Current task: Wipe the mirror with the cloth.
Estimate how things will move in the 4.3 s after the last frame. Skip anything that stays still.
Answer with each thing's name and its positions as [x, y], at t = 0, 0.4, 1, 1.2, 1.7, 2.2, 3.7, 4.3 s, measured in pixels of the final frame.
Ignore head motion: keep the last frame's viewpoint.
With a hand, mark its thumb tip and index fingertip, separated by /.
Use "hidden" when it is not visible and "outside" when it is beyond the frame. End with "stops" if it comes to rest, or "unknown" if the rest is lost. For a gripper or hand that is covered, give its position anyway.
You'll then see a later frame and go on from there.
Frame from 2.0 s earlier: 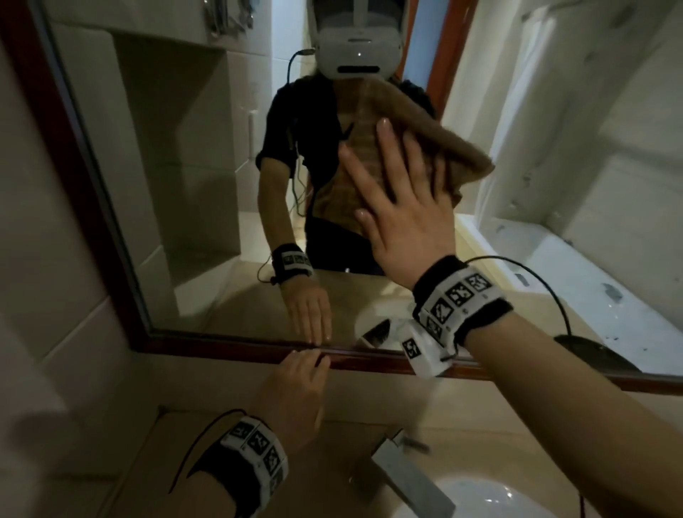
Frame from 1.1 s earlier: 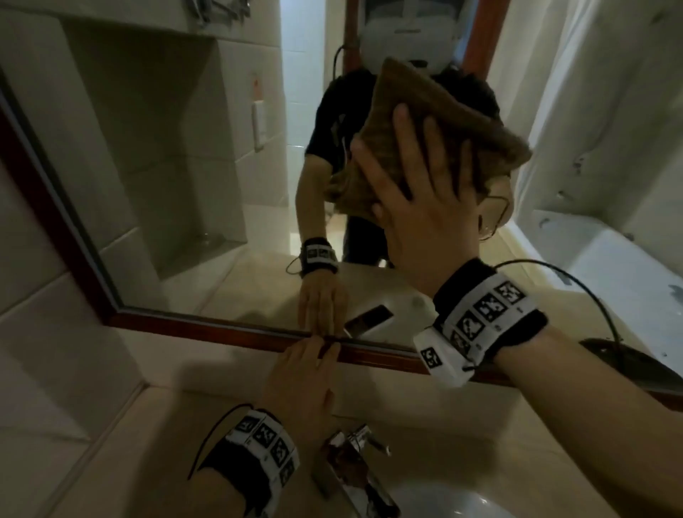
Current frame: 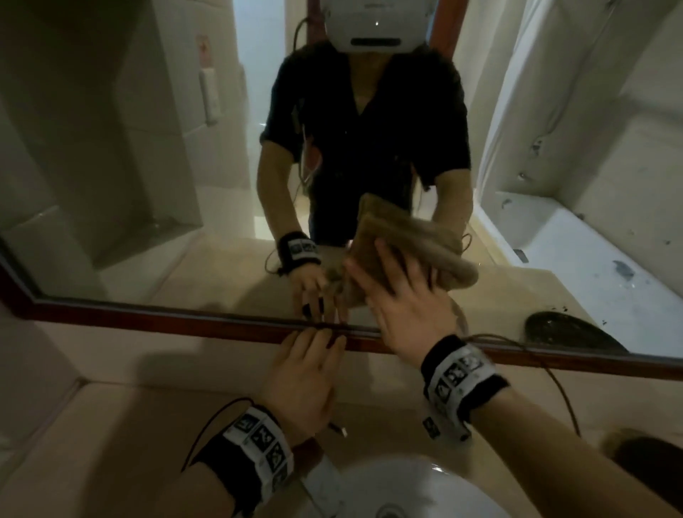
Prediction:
brown ribbed cloth: [403, 251] [453, 217] [421, 296] [444, 246] [386, 265] [386, 66] [284, 267] [286, 223]
left hand: [325, 408]/[333, 354] [347, 406]/[345, 356] [360, 376]/[360, 363] [364, 372]/[371, 338] [324, 382]/[355, 354] [328, 357]/[350, 329] [261, 388]/[268, 381] [263, 352]/[273, 358]
right hand: [375, 299]/[353, 256] [419, 263]/[403, 216] [402, 346]/[371, 303] [418, 298]/[394, 244] [360, 306]/[332, 267] [340, 132]/[318, 51] [270, 318]/[244, 276] [253, 263]/[227, 218]

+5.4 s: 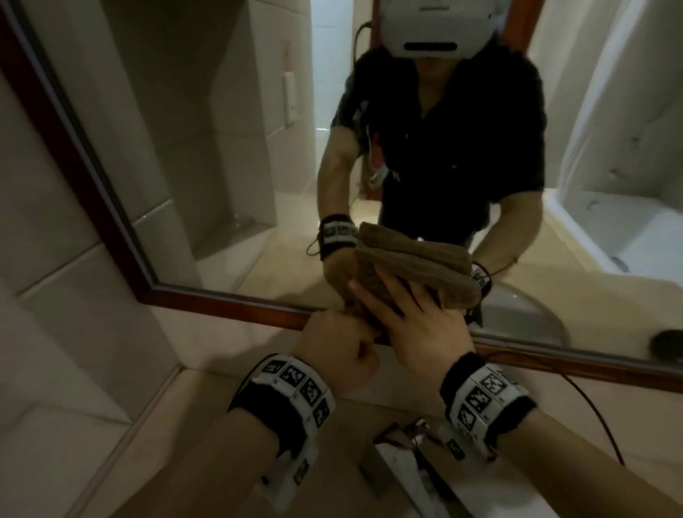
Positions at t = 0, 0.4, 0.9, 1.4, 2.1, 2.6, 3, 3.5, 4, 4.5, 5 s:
brown ribbed cloth: [412, 273] outside [420, 281] [495, 12] outside [579, 312] outside [604, 337] outside outside outside
left hand: [371, 349]/[356, 362] [371, 333]/[374, 338] [368, 342]/[363, 350] [367, 347]/[368, 347] [462, 372]/[472, 346] [514, 391]/[503, 393] [567, 401]/[546, 414] [544, 414]/[532, 425] [578, 388]/[560, 394] [636, 431]/[625, 431] [682, 446]/outside
right hand: [393, 324]/[357, 283] [412, 65]/outside [397, 328]/[368, 292] [424, 78]/outside [585, 85]/outside [558, 361]/[524, 319] outside [565, 387]/[551, 341] outside [661, 367]/[638, 329] outside

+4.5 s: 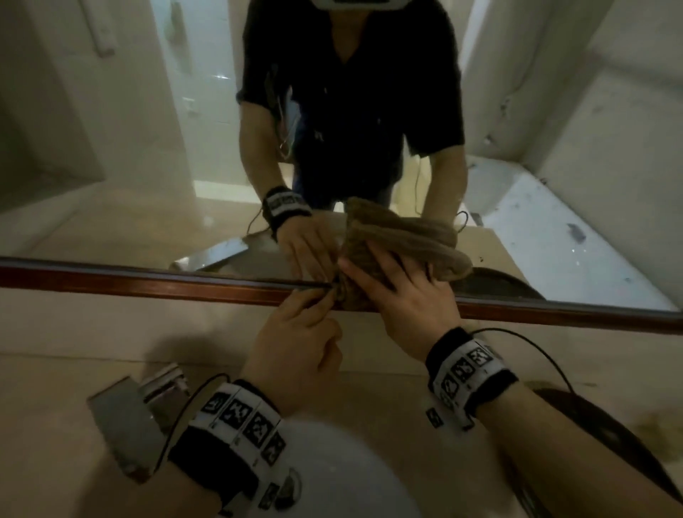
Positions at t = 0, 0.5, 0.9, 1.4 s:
brown ribbed cloth: [400, 248] outside [467, 264] outside
left hand: [331, 350]/[334, 352] [371, 358]/[369, 369] [370, 351]/[366, 362] [422, 369]/[427, 374]
right hand: [383, 293]/[346, 257] outside [433, 305]/[418, 269] outside

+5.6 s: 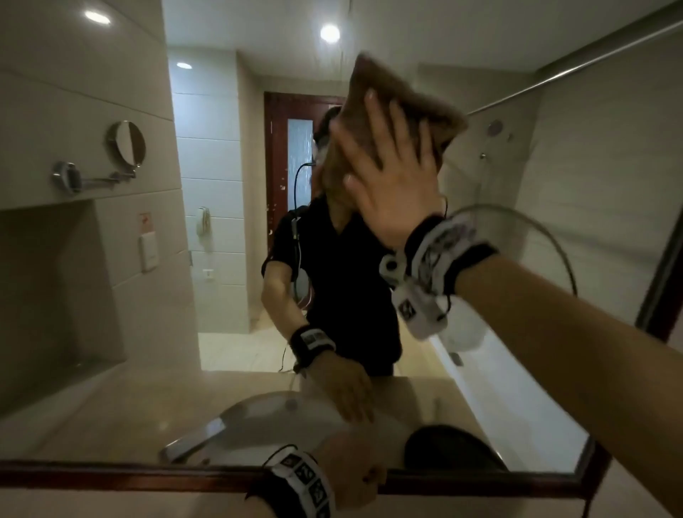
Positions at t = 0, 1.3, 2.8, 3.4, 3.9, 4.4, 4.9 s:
brown ribbed cloth: [386, 133] [287, 273] [299, 132] [404, 391] [484, 461] [546, 457] [663, 162]
left hand: [375, 453]/[372, 445] [277, 320]/[265, 275] [287, 179]/[277, 107] [391, 430]/[386, 381] outside/[468, 466] [544, 505]/[537, 452] [649, 211]/[658, 140]
right hand: [349, 176]/[342, 122] [286, 312]/[278, 258] [298, 171]/[313, 99] [409, 419]/[416, 376] [500, 480]/[493, 446] [552, 488]/[562, 446] [640, 194]/outside

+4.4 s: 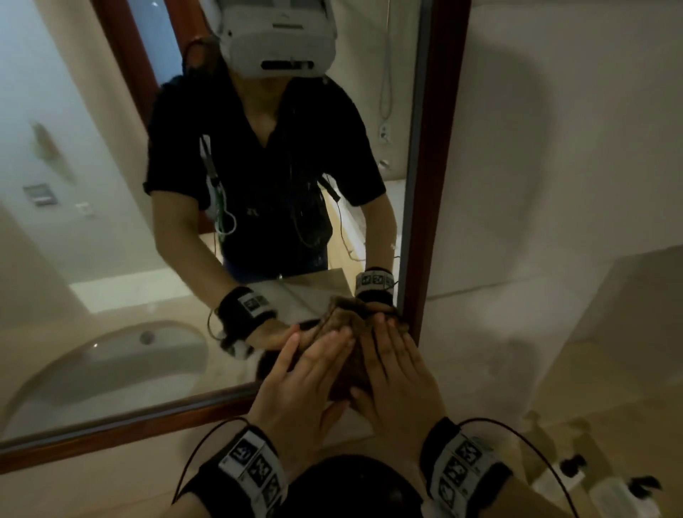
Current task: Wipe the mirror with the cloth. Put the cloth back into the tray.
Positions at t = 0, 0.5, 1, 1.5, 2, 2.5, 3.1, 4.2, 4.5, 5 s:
brown ribbed cloth: [350, 344] outside [276, 195] [296, 387] [297, 395] outside outside hidden hidden hidden
left hand: [342, 400]/[339, 341] outside [272, 272]/[252, 180] [257, 425]/[276, 383] [269, 437]/[281, 422] outside outside unknown
right hand: [352, 378]/[368, 326] outside [286, 252]/[295, 162] [335, 413]/[312, 370] [296, 477]/[304, 392] outside outside unknown

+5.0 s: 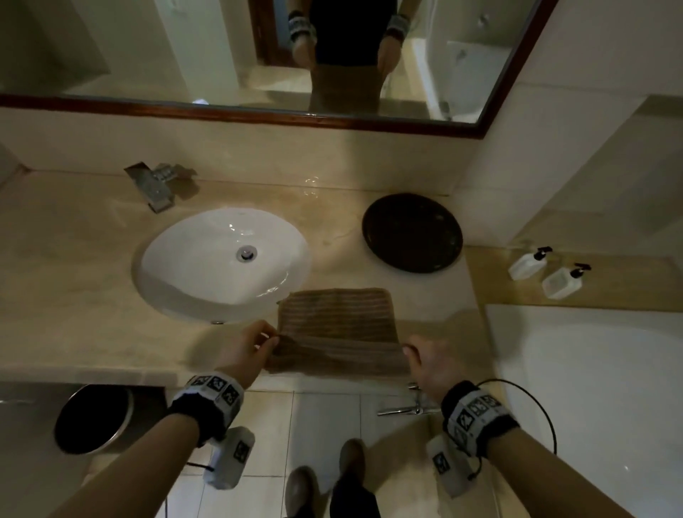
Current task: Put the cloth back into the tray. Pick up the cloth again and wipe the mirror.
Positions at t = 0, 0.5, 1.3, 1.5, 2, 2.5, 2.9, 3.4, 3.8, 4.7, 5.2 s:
brown ribbed cloth: [336, 333] [335, 321] [340, 319] [339, 319] [371, 307] [370, 316] [372, 310] [436, 130] outside outside outside
left hand: [276, 338]/[277, 341] [283, 295]/[278, 302] [283, 300]/[277, 304] [280, 300]/[274, 304] [357, 271]/[354, 281] [342, 301]/[328, 301] [358, 289]/[352, 293] [454, 91]/[451, 81] outside outside outside
right hand: [404, 345]/[403, 350] [377, 290]/[378, 292] [279, 352]/[281, 335] [283, 367]/[284, 354] [383, 327]/[381, 340] [404, 332]/[409, 335] [390, 317]/[396, 324] [437, 164]/[431, 164] outside outside outside

